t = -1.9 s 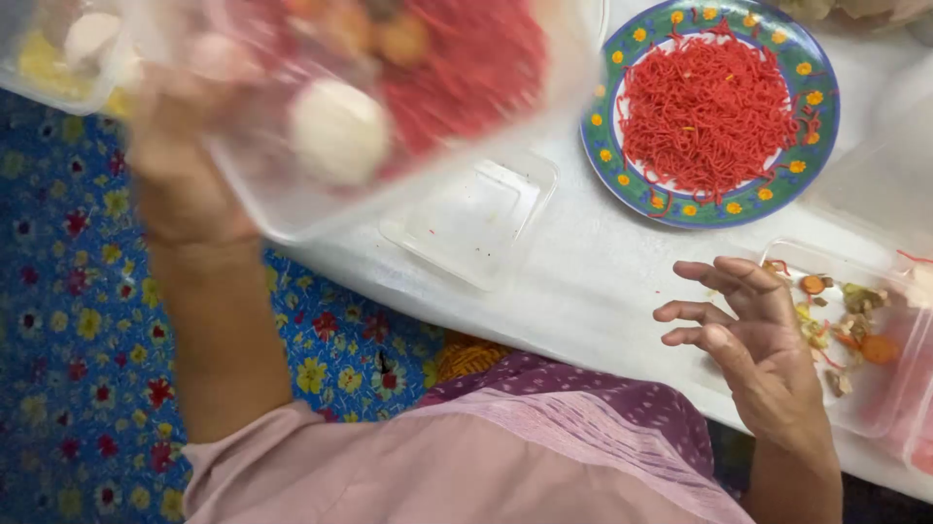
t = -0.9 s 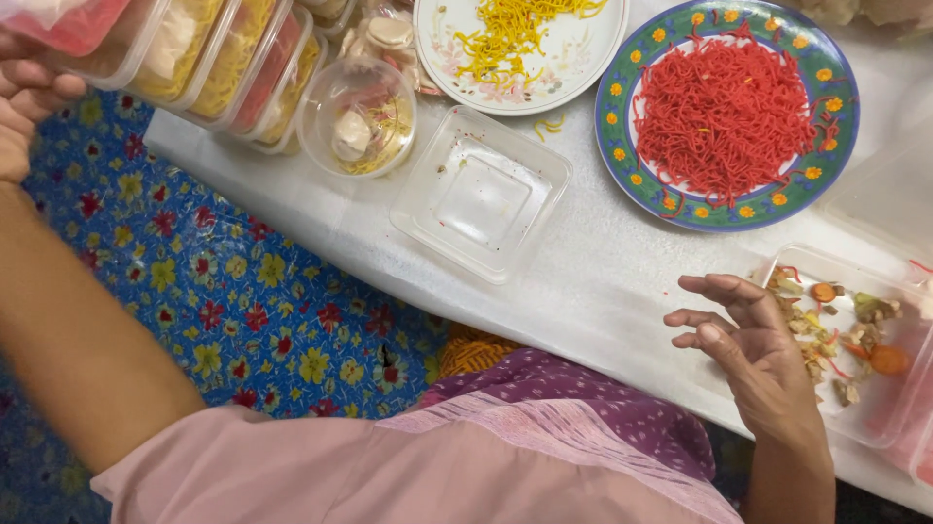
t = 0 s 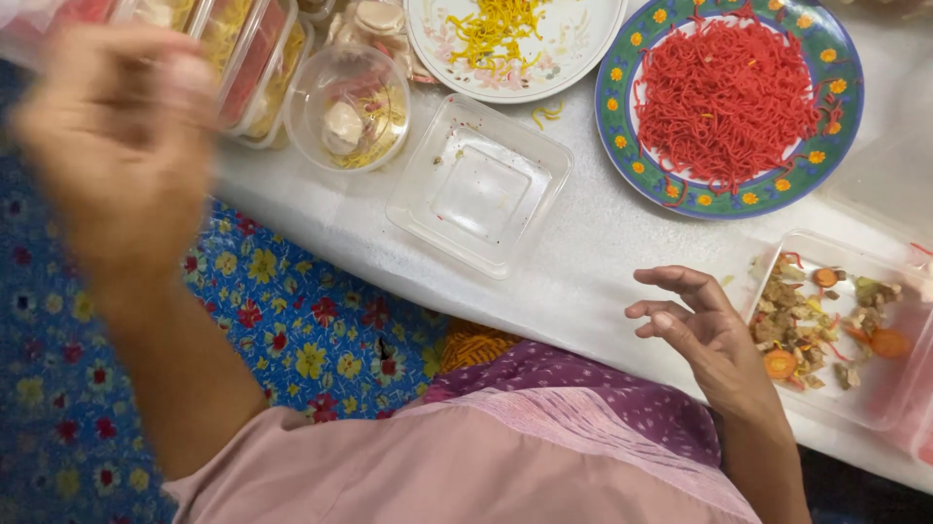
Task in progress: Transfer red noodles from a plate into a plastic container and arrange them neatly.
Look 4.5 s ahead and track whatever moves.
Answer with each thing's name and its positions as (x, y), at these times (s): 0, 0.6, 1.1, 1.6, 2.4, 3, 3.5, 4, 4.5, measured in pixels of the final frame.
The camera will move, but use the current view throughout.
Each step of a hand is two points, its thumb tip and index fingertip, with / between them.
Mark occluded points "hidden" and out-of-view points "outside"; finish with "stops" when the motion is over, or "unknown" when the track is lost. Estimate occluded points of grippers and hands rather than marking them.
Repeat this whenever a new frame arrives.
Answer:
clear square plastic container: (481, 185) (481, 185) (480, 177) (619, 275) (637, 283) stops
left hand: (165, 72)/(189, 91) (418, 164)/(408, 157) (406, 149)/(396, 148) (536, 228)/(525, 213) (550, 234)/(528, 208) (545, 229)/(541, 227) (549, 223)/(544, 230) (557, 231)/(537, 229) (568, 234)/(540, 222)
right hand: (657, 318)/(655, 281) (619, 328)/(615, 278) (632, 320)/(631, 272) (799, 289)/(820, 254) (728, 293)/(755, 258) (735, 290)/(771, 255) (716, 294)/(748, 263) (718, 295)/(742, 256) (717, 293)/(738, 252)

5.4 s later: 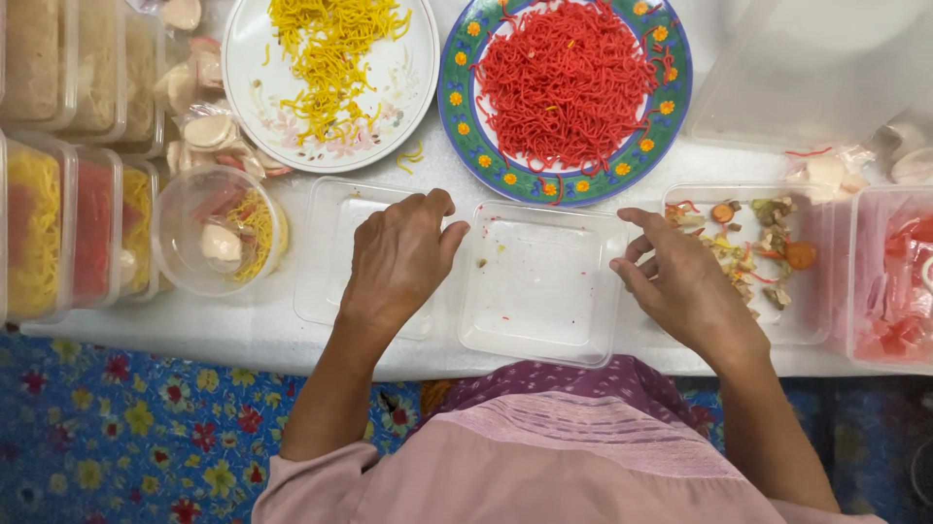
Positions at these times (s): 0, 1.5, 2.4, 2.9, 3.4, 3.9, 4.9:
clear square plastic container: (372, 259) (395, 254) (395, 266) stops
left hand: (455, 226)/(448, 212) (398, 273)/(379, 277) (398, 160)/(382, 149) (529, 170)/(517, 111) (540, 106)/(540, 118) (526, 111)/(535, 112) (559, 36)/(545, 48)
right hand: (624, 265)/(622, 214) (633, 250)/(633, 209) (647, 253)/(651, 207) (649, 240)/(654, 201) (649, 248)/(654, 207) (658, 253)/(661, 212) (670, 261)/(674, 220)

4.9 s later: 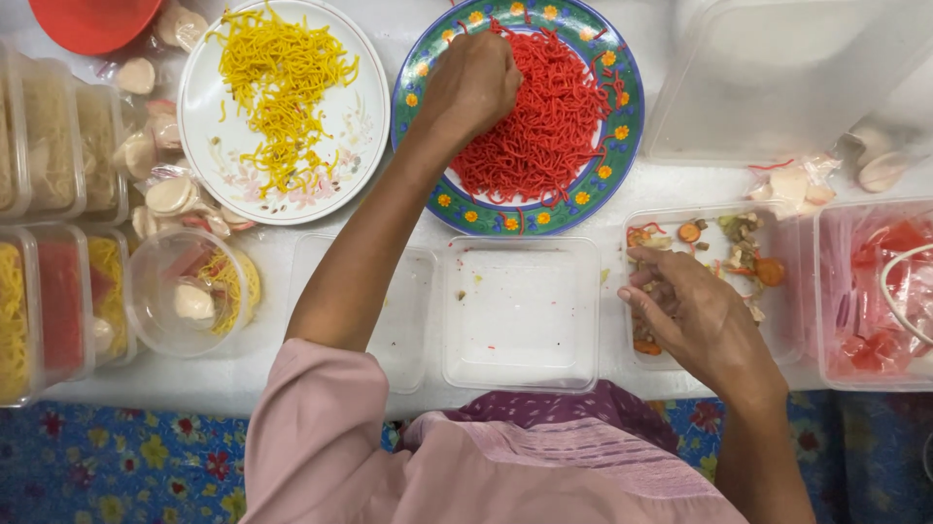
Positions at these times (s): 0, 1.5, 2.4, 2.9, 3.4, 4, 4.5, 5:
left hand: (505, 72)/(489, 89) (494, 77)/(497, 90) (476, 113)/(474, 121) (264, 115)/(264, 123) (435, 201)/(411, 177) (464, 131)/(450, 109) (468, 101)/(477, 97) (502, 61)/(529, 63)
right hand: (629, 297)/(630, 254) (629, 306)/(631, 261) (618, 315)/(623, 271) (609, 318)/(617, 276) (611, 320)/(618, 275) (592, 288)/(595, 245) (577, 184)/(585, 130) (556, 69)/(535, 29)

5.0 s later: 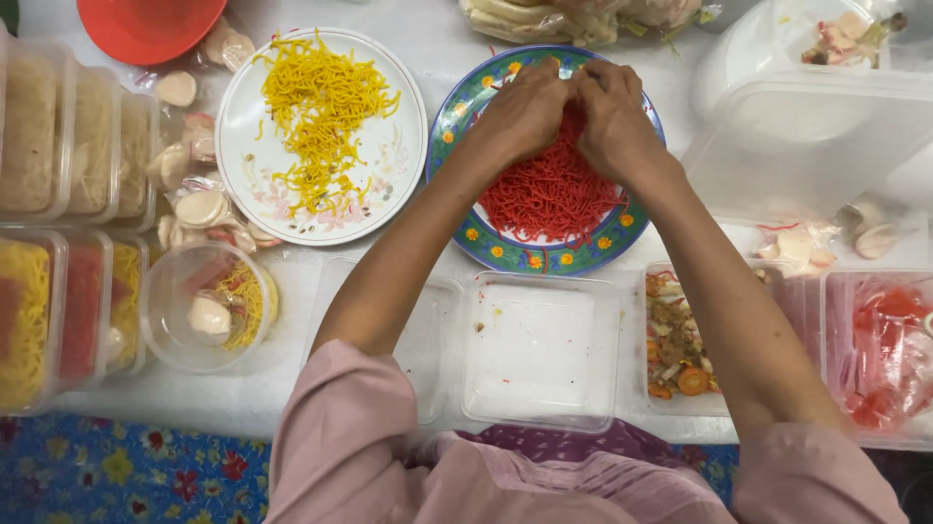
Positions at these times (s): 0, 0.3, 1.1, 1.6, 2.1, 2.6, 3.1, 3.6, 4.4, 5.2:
bunch of red noodles: (550, 178) (542, 168) (549, 175) (554, 173) (554, 176) (564, 152) (557, 149) (560, 161) (540, 336) (537, 345)
left hand: (541, 107)/(565, 111) (485, 129)/(498, 114) (524, 201)/(535, 159) (528, 223)/(538, 157) (540, 221)/(547, 159) (556, 191)/(545, 143) (542, 187)/(538, 158) (553, 203)/(535, 168) (526, 367)/(529, 326) (523, 384)/(535, 365)
right hand: (591, 120)/(574, 81) (582, 142)/(576, 114) (565, 204)/(564, 163) (572, 220)/(573, 159) (566, 211)/(564, 159) (566, 185)/(557, 143) (555, 185)/(545, 153) (563, 200)/(555, 163) (564, 366)/(558, 334) (566, 385)/(557, 364)

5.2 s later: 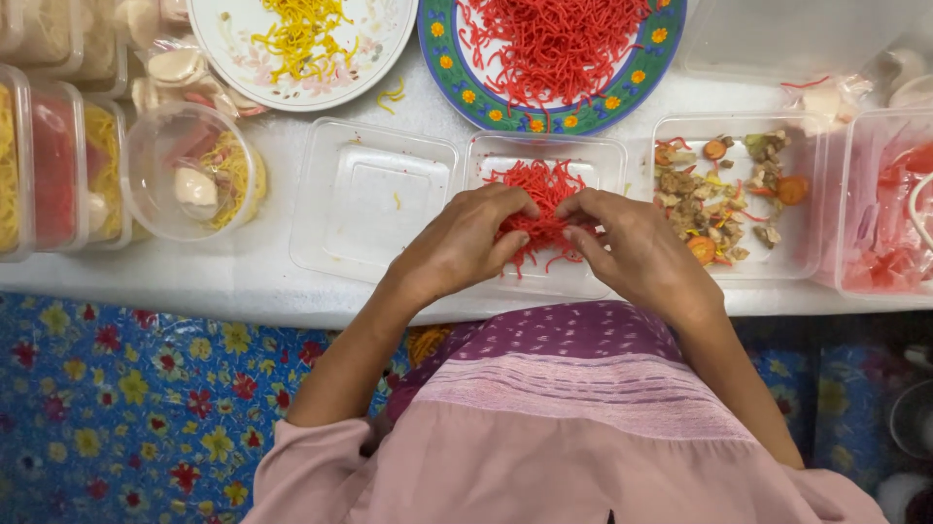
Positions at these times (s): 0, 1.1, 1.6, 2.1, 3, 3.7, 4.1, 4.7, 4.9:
left hand: (524, 236)/(537, 217) (521, 221)/(529, 184) (511, 192)/(523, 177) (505, 213)/(525, 177) (503, 234)/(521, 211) (498, 182)/(510, 174) (509, 222)/(517, 194) (506, 252)/(517, 229) (513, 266)/(523, 232)
right hand: (569, 235)/(560, 214) (554, 240)/(549, 186) (573, 205)/(567, 185) (564, 228)/(558, 170) (571, 244)/(563, 198) (563, 208)/(557, 183) (560, 234)/(554, 185) (562, 226)/(554, 184) (560, 260)/(548, 201)

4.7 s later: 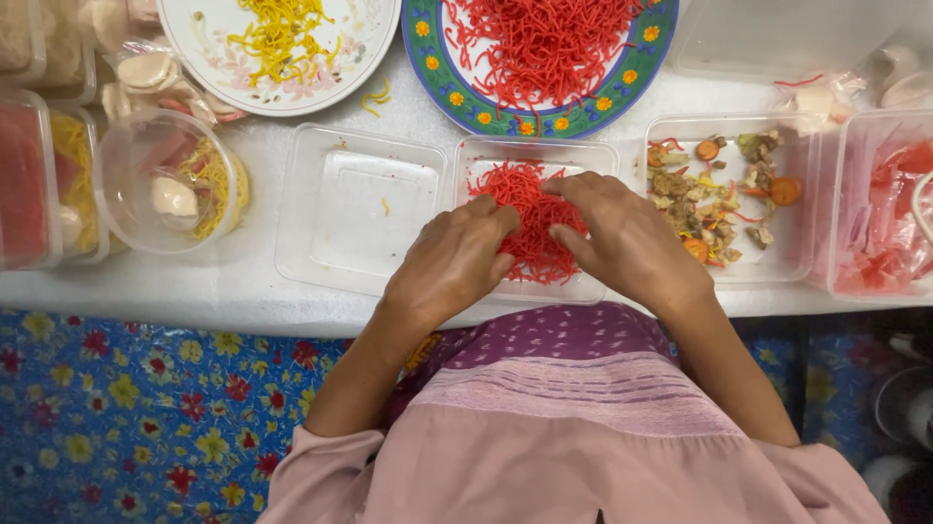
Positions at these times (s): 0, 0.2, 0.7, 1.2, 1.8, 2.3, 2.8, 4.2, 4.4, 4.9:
left hand: (500, 260)/(511, 236) (507, 272)/(517, 237) (482, 245)/(489, 236) (497, 190)/(508, 175) (495, 244)/(506, 223) (503, 255)/(510, 223) (489, 181)/(497, 162) (478, 16)/outside (487, 62)/outside (471, 100)/(460, 35)
right hand: (557, 232)/(548, 189) (555, 265)/(542, 205) (562, 235)/(555, 209) (550, 209)/(544, 188) (552, 231)/(541, 204) (555, 245)/(545, 209) (579, 171)/(573, 138) (572, 56)/outside (562, 88)/outside (579, 104)/(600, 23)

